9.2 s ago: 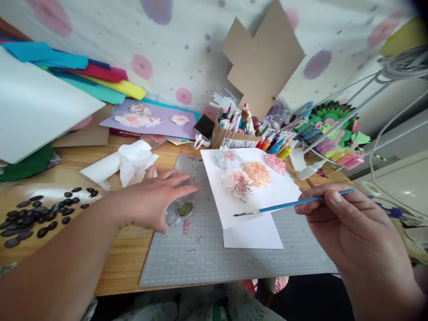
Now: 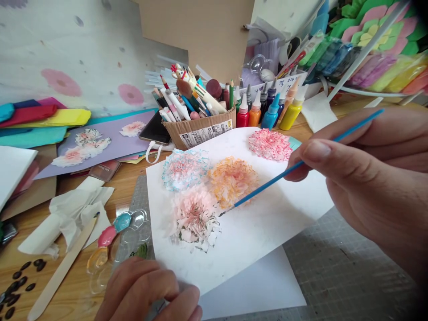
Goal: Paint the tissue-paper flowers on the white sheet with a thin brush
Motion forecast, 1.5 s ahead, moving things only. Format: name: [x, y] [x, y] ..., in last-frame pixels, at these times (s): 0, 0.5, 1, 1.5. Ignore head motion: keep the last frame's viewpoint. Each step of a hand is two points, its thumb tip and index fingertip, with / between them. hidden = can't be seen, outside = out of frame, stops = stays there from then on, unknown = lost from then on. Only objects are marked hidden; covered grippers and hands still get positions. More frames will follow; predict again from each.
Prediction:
white sheet with tissue-paper flowers: hidden hidden [234, 226] [249, 263]

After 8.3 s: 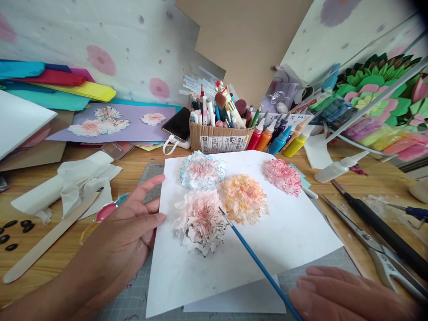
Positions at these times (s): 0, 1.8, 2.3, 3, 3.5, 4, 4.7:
thin blue paintbrush: hidden hidden hidden [316, 235] [288, 232] [282, 230] [277, 231]
white sheet with tissue-paper flowers: [237, 221] [238, 221] [240, 219] [234, 219] [229, 224] [226, 224] [223, 223]
left hand: [174, 217]/[164, 177] [181, 215]/[163, 176] [174, 208]/[163, 175] [168, 202]/[175, 187] [165, 207]/[176, 184] unknown

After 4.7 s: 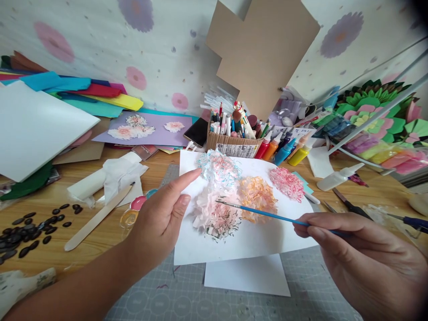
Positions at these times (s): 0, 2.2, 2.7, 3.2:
thin blue paintbrush: [284, 219] [281, 221] [286, 220] [295, 222]
left hand: [192, 198]/[197, 173] [184, 194]/[188, 170] unknown
right hand: [312, 233]/[314, 223] [308, 241]/[310, 227] [306, 240]/[311, 228] [311, 245]/[316, 235]

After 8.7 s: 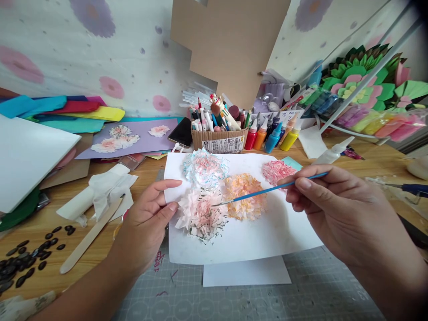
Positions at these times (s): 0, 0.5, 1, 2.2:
thin blue paintbrush: hidden [279, 186] [277, 188] [305, 205]

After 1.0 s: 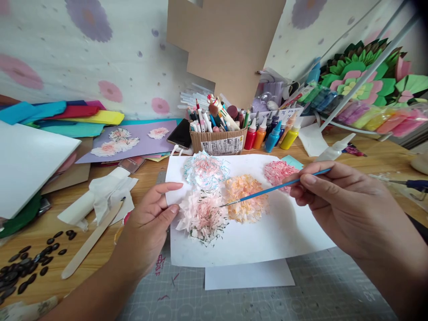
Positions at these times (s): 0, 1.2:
thin blue paintbrush: [277, 188] [306, 204]
right hand: [301, 173]/[303, 177] [341, 208]/[344, 202]

